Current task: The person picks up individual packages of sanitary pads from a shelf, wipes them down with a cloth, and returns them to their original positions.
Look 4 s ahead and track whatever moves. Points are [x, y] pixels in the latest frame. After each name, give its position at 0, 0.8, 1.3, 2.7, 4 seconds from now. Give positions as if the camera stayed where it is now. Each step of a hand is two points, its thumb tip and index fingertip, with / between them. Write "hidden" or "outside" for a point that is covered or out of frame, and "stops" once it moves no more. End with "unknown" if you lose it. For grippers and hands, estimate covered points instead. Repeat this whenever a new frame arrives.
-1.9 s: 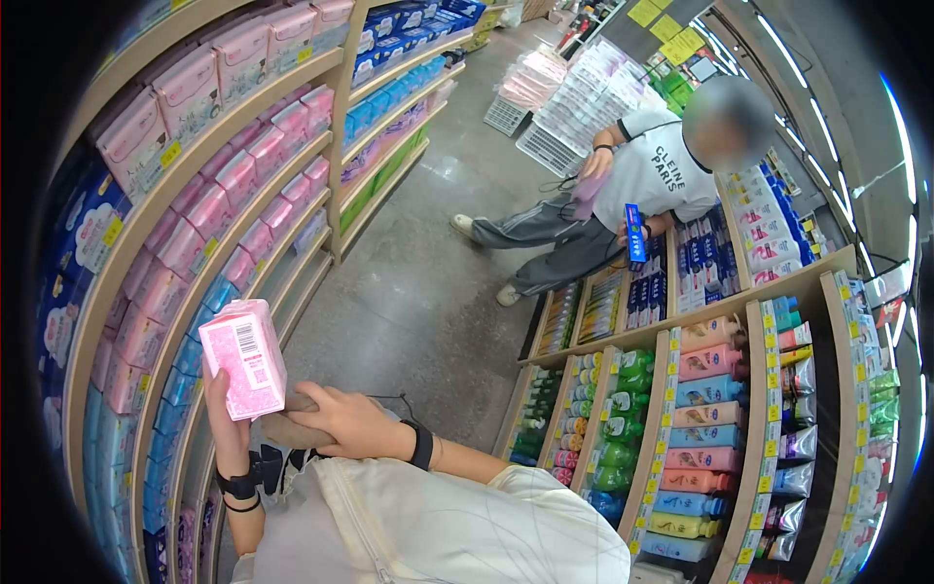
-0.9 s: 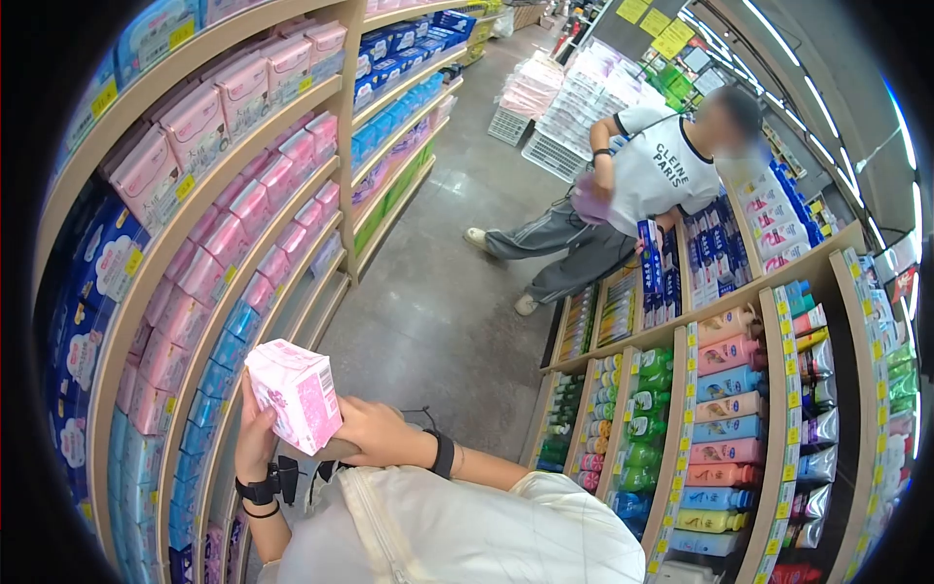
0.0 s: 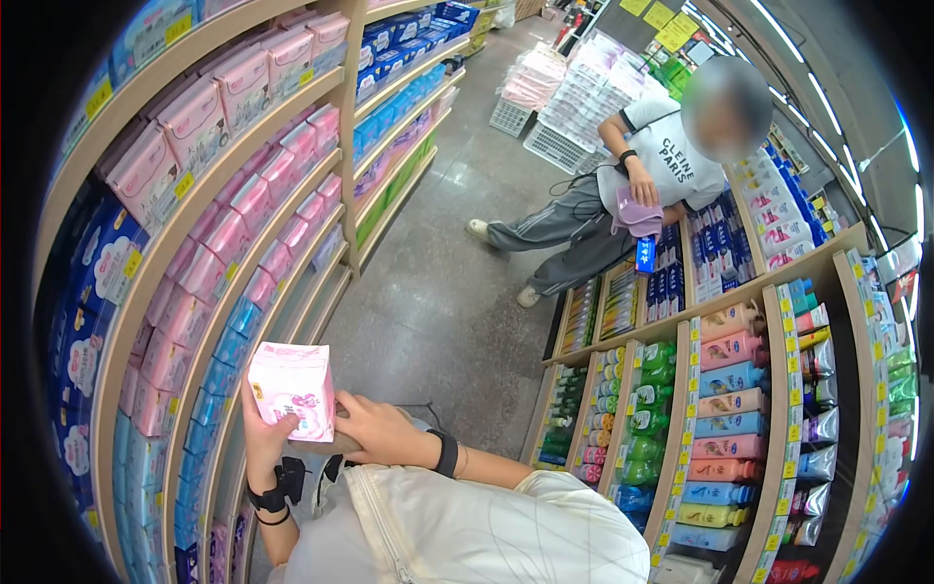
pink sanitary pad pack: [293, 390] [288, 395] [289, 393] [319, 461] [324, 453]
brown cloth: [339, 437] [334, 446] [335, 443] [343, 411] [347, 414]
left hand: [296, 415]/[256, 364] [292, 418]/[252, 370] [294, 417]/[255, 369] [294, 480]/[327, 416] [294, 475]/[333, 408]
right hand: [352, 457]/[327, 418] [350, 464]/[327, 420] [351, 459]/[328, 418] [335, 412]/[333, 373] [335, 399]/[333, 375]

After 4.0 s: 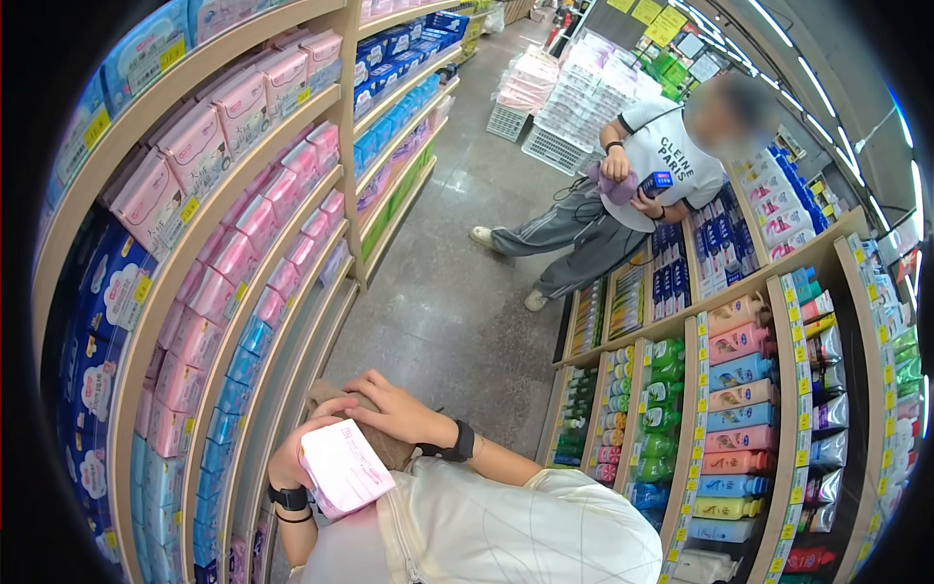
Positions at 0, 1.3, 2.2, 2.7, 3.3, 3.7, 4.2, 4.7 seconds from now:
pink sanitary pad pack: [344, 467] [347, 479] [281, 480] [244, 482] [233, 495] [237, 491] [209, 451] [174, 393]
brown cloth: [365, 428] [360, 436] [319, 444] [288, 455] [277, 471] [284, 465] [295, 435] [282, 448]
left hand: [317, 490]/[351, 423] [318, 504]/[351, 440] [256, 505]/[289, 441] [215, 498]/[255, 445] [209, 512]/[246, 459] [215, 511]/[247, 453] [215, 480]/[184, 421] [182, 418]/[168, 397]
right hand: [353, 414]/[349, 391] [347, 421]/[340, 403] [297, 428]/[299, 409] [268, 435]/[274, 413] [256, 455]/[264, 433] [260, 450]/[269, 428] [256, 416]/[262, 403] [268, 434]/[273, 423]

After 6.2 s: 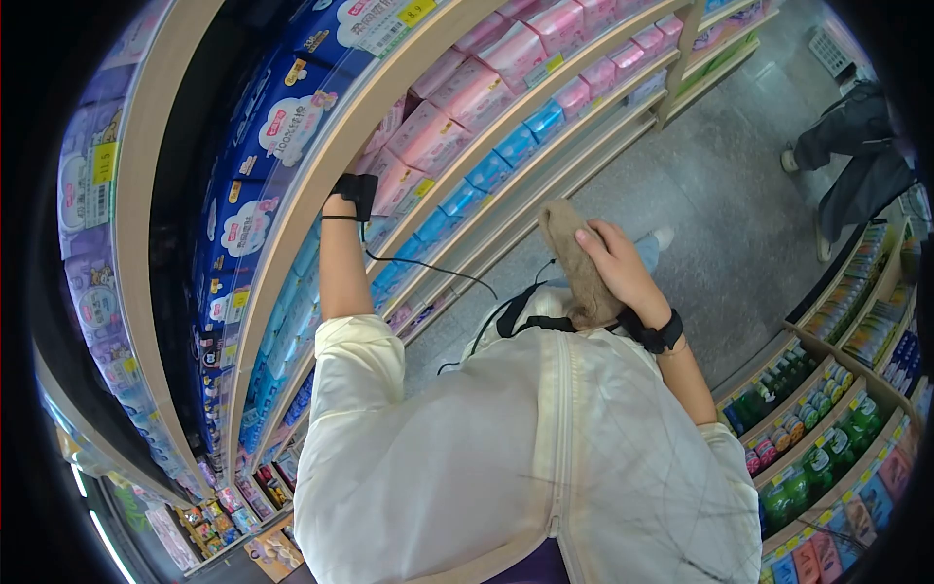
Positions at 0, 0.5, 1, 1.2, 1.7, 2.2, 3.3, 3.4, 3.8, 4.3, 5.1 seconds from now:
pink sanitary pad pack: [471, 95] [471, 95] [471, 95] [471, 95] [474, 89] [470, 89] [514, 190] [533, 198] [553, 200] [499, 182] [522, 180]
brown cloth: [578, 263] [574, 259] [580, 257] [581, 255] [588, 254] [591, 249] [585, 246] [584, 190] [620, 168] [543, 229] [597, 162]
left hand: [378, 132]/[368, 111] [410, 98]/[412, 75] [415, 108]/[411, 96] [419, 95]/[411, 81] [473, 109]/[450, 77] [475, 119]/[445, 77] [454, 188]/[478, 165] [474, 190]/[504, 168] [478, 179]/[523, 164] [435, 177]/[481, 160] [444, 181]/[489, 158]
right hand: [582, 235]/[585, 227] [578, 232]/[582, 223] [584, 228]/[588, 220] [584, 226]/[588, 219] [592, 222]/[597, 216] [597, 224]/[599, 212] [589, 288]/[567, 225] [586, 226]/[586, 156] [602, 207]/[620, 151] [557, 274]/[519, 220] [579, 164]/[600, 133]

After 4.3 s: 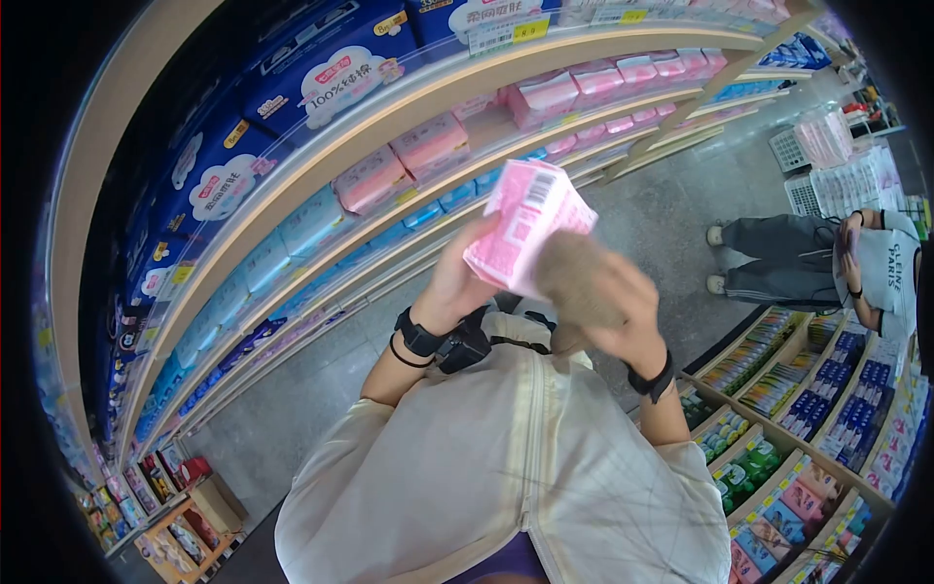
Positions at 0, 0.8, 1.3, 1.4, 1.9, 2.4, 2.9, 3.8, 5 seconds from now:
pink sanitary pad pack: [528, 226] [552, 231] [539, 241] [531, 219] [569, 275] [569, 246] [545, 130] [525, 113] [515, 102]
brown cloth: [578, 286] [627, 239] [631, 244] [580, 271] [636, 282] [608, 297] [636, 246] [642, 248] [627, 248]
left hand: [485, 206]/[522, 201] [500, 215]/[526, 200] [486, 216]/[535, 211] [482, 208]/[534, 201] [545, 318]/[546, 237] [578, 278]/[558, 203] [545, 164]/[535, 101] [531, 131]/[544, 72] [536, 112]/[507, 81]
right hand: [573, 326]/[565, 276] [617, 238]/[632, 214] [614, 254]/[640, 221] [576, 303]/[597, 256] [632, 278]/[638, 247] [621, 282]/[620, 256] [647, 227]/[636, 204] [651, 232]/[639, 211] [630, 230]/[617, 213]

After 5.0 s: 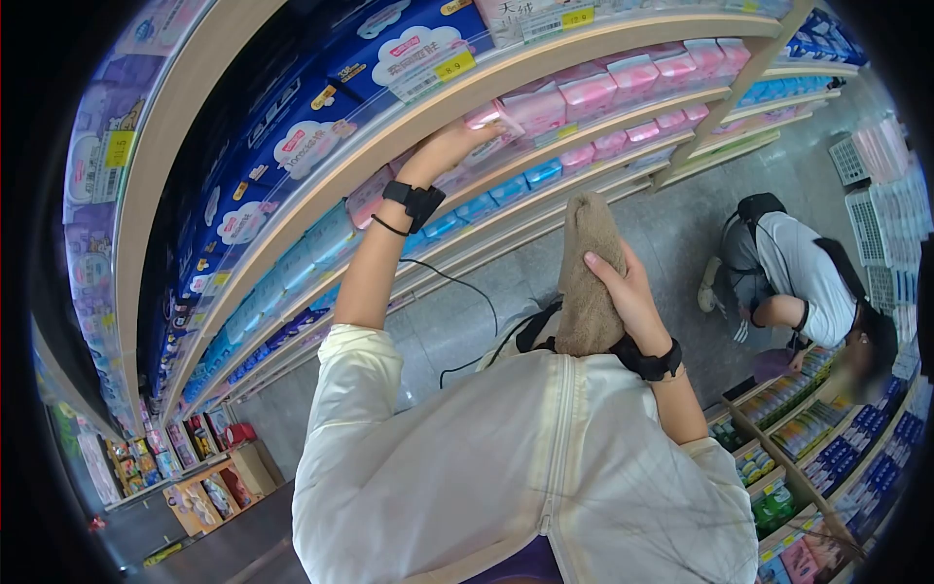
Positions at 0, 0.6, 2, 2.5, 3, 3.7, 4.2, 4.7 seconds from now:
brown cloth: [590, 274] [586, 282] [613, 292] [605, 291] [581, 276] [586, 269] [599, 267] [607, 270]
left hand: [504, 135]/[481, 105] [507, 131]/[476, 101] [481, 139]/[439, 111] [443, 128]/[444, 118] [462, 149]/[461, 135] [464, 133]/[455, 116] [466, 101]/[452, 79] [465, 109]/[452, 91]
right hand: [589, 257]/[586, 237] [584, 266]/[582, 241] [610, 276]/[610, 250] [600, 271]/[600, 246] [581, 256]/[581, 240] [589, 248]/[586, 235] [599, 250]/[597, 230] [608, 250]/[606, 228]

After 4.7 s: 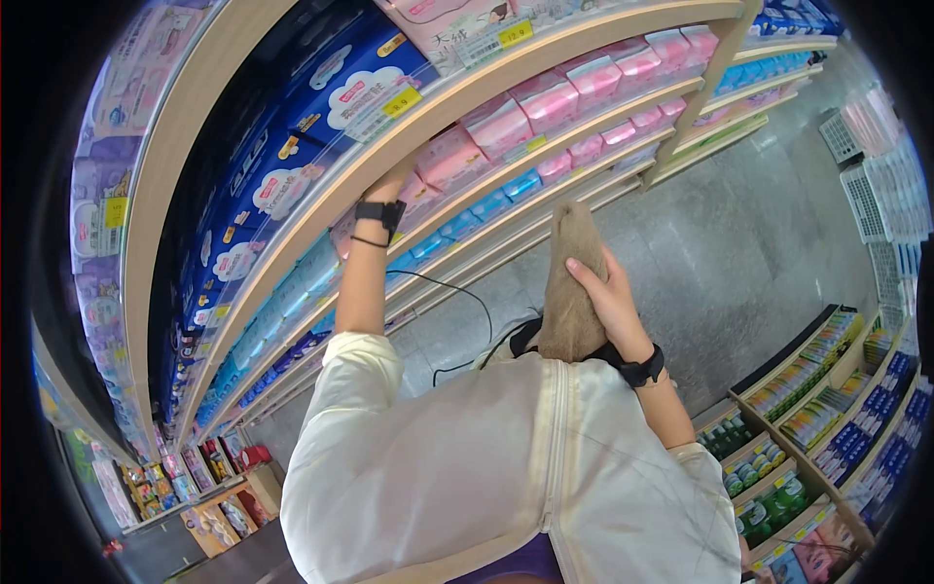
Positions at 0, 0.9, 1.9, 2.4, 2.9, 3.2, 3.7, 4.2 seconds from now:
pink sanitary pad pack: hidden [506, 275] [501, 266] [484, 281] [462, 289] [453, 289] [474, 297] [487, 280]
brown cloth: [574, 282] [515, 240] [551, 205] [518, 288] [500, 301] [496, 322] [527, 266] [545, 230]
left hand: [429, 135]/[416, 119] [488, 259]/[461, 240] [443, 256]/[480, 236] [469, 276]/[495, 260] [427, 293]/[464, 269] [400, 288]/[439, 254] [434, 279]/[469, 259] [437, 280]/[483, 260]
right hand: [571, 262]/[571, 239] [554, 270]/[508, 241] [543, 218]/[543, 178] [554, 306]/[515, 274] [549, 326]/[504, 305] [548, 339]/[504, 315] [532, 285]/[528, 234] [545, 265]/[542, 214]

